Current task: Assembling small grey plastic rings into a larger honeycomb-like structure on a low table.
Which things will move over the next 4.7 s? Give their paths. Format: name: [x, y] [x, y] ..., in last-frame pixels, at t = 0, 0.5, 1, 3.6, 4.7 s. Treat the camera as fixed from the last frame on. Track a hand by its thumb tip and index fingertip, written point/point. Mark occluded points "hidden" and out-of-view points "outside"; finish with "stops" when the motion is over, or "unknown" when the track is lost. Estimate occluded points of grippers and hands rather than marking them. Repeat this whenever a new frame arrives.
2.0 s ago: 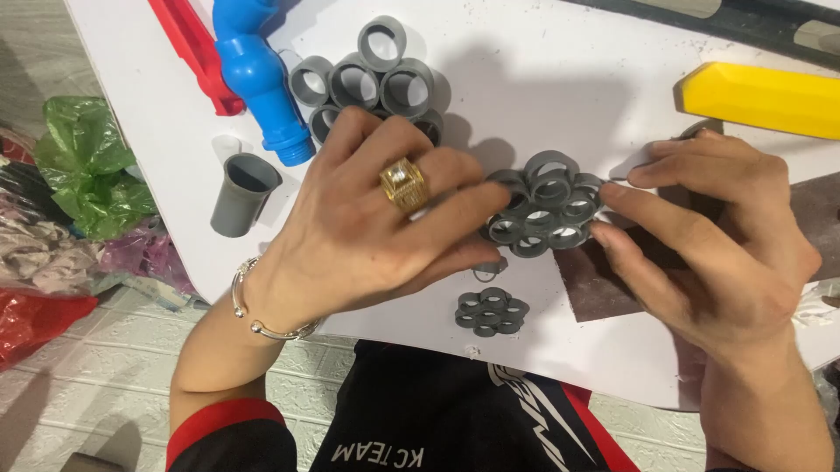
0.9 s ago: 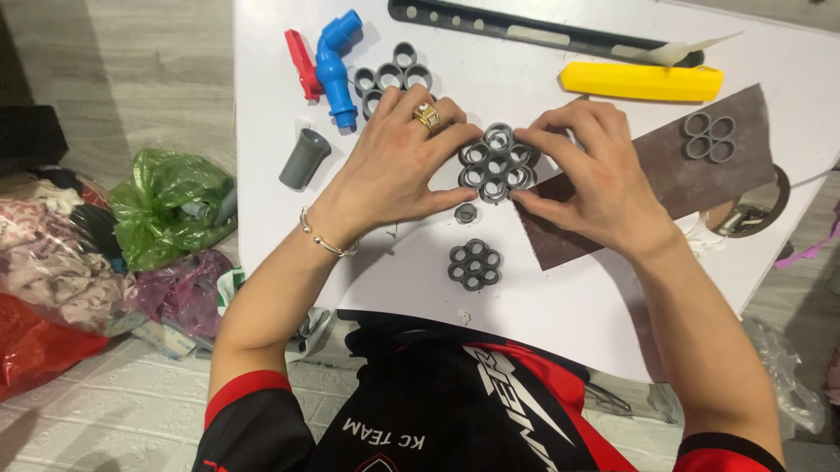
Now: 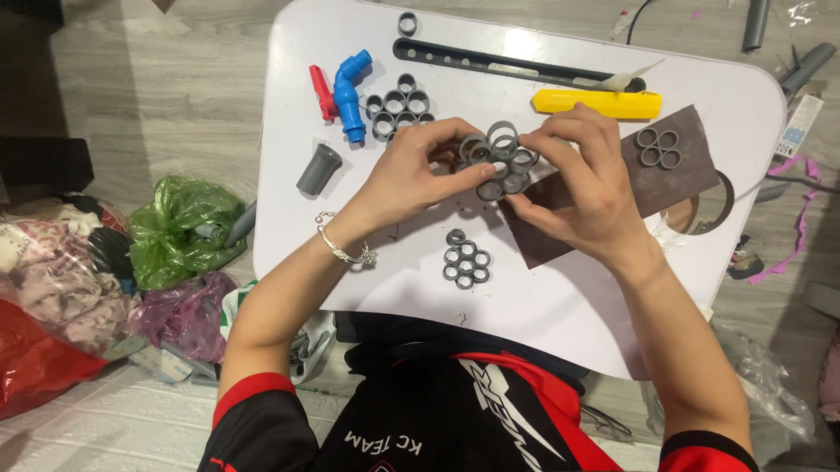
stacked grey plastic ring honeycomb: [497, 163] [609, 102] [644, 135] [547, 93] [595, 83]
left hand: [493, 170]/[487, 158] [588, 148]/[592, 104] [620, 191]/[624, 118] [522, 131]/[525, 66] [563, 132]/[558, 65]
right hand: [502, 186]/[529, 139] [609, 149]/[661, 45] [652, 172]/[704, 61] unknown

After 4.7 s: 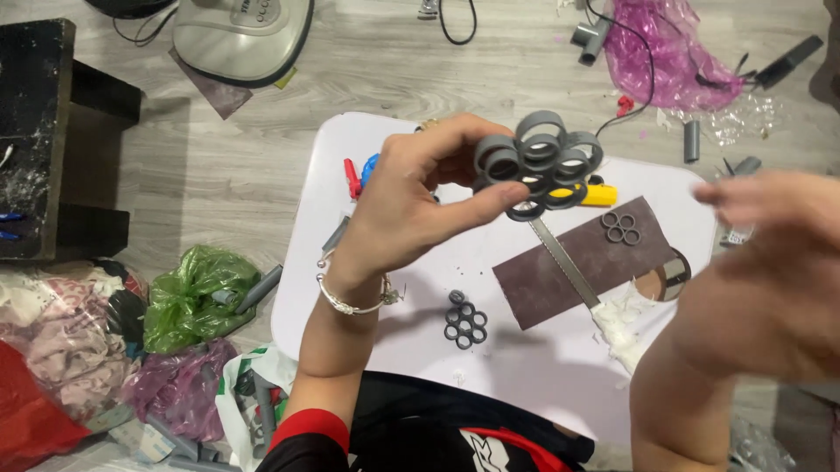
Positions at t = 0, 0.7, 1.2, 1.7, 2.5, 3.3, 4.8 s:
stacked grey plastic ring honeycomb: [538, 165] [555, 158] [553, 168] [540, 161] [539, 151] [565, 125] [567, 143]
left hand: [522, 194]/[516, 155] [538, 183]/[531, 146] [540, 192]/[537, 156] [527, 189]/[522, 150] [523, 181]/[516, 135] [538, 161]/[530, 119] [536, 206]/[530, 130]
right hand: outside/[754, 211] [728, 239]/[733, 244] [733, 289]/[780, 296] outside [675, 176]/[674, 80] [597, 151]/[635, 67] [607, 162]/[644, 82]

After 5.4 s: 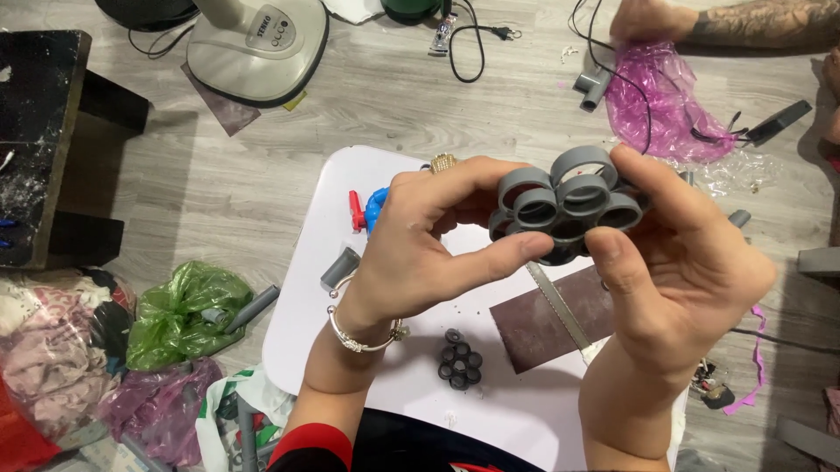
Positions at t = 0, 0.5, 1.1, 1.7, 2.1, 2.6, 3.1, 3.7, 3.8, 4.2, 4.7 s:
stacked grey plastic ring honeycomb: [567, 205] [557, 197] [580, 241] [587, 230] [582, 205] [597, 192] [583, 185] [590, 177] [587, 177] [587, 177] [580, 212]
left hand: [548, 247]/[543, 190] [533, 233]/[530, 182] [558, 238]/[578, 250] [565, 266]/[571, 210] [556, 240]/[553, 186] [545, 227]/[562, 163] [518, 190]/[541, 143] [521, 189]/[536, 133] [520, 189]/[535, 131] [522, 190]/[537, 133] [522, 204]/[571, 165]
right hand: [595, 225]/[636, 157] [586, 244]/[648, 142] [599, 277]/[664, 193] [598, 247]/[657, 169] [551, 282]/[677, 177] [558, 252]/[671, 176] [562, 251]/[673, 173] [588, 233]/[706, 184] [585, 231]/[704, 186] [579, 243]/[694, 211] [570, 250]/[648, 192]

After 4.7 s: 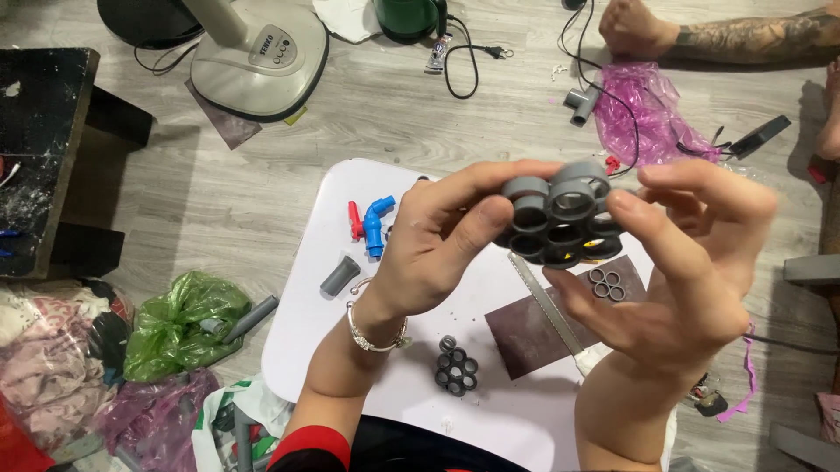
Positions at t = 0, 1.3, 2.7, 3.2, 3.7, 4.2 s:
stacked grey plastic ring honeycomb: [560, 214] [562, 221] [569, 237] [571, 244] [570, 253] [592, 265]
left hand: [506, 206]/[551, 172] [547, 241]/[551, 183] [538, 267]/[558, 186] [539, 278]/[556, 198] [544, 287]/[556, 217] [535, 283]/[542, 182]
right hand: [553, 251]/[621, 195] [593, 249]/[631, 187] [573, 280]/[647, 206] [581, 285]/[651, 221] [584, 282]/[651, 237] [611, 316]/[684, 277]

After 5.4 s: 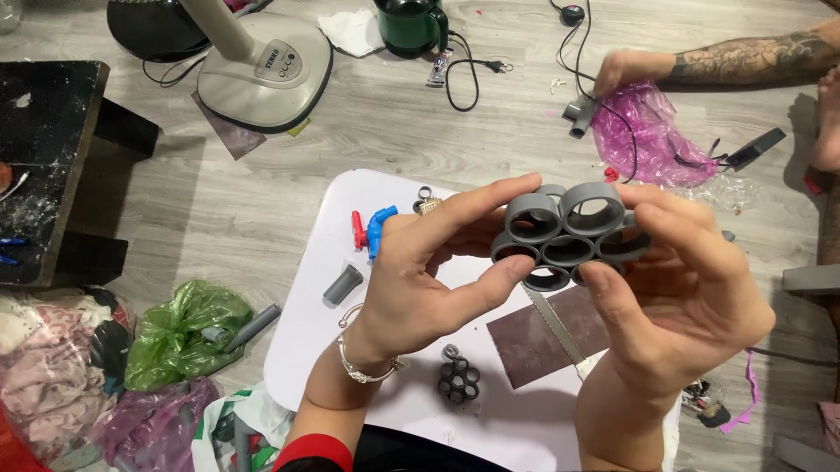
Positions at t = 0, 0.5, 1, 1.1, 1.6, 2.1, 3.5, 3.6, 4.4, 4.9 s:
right hand: [590, 260]/[654, 209] [589, 268]/[653, 222] [592, 274]/[656, 232] [592, 276]/[657, 232] [593, 274]/[657, 231] [590, 273]/[655, 226] [578, 258]/[641, 203] [578, 259]/[642, 204] [588, 260]/[645, 201] [589, 261]/[644, 204]

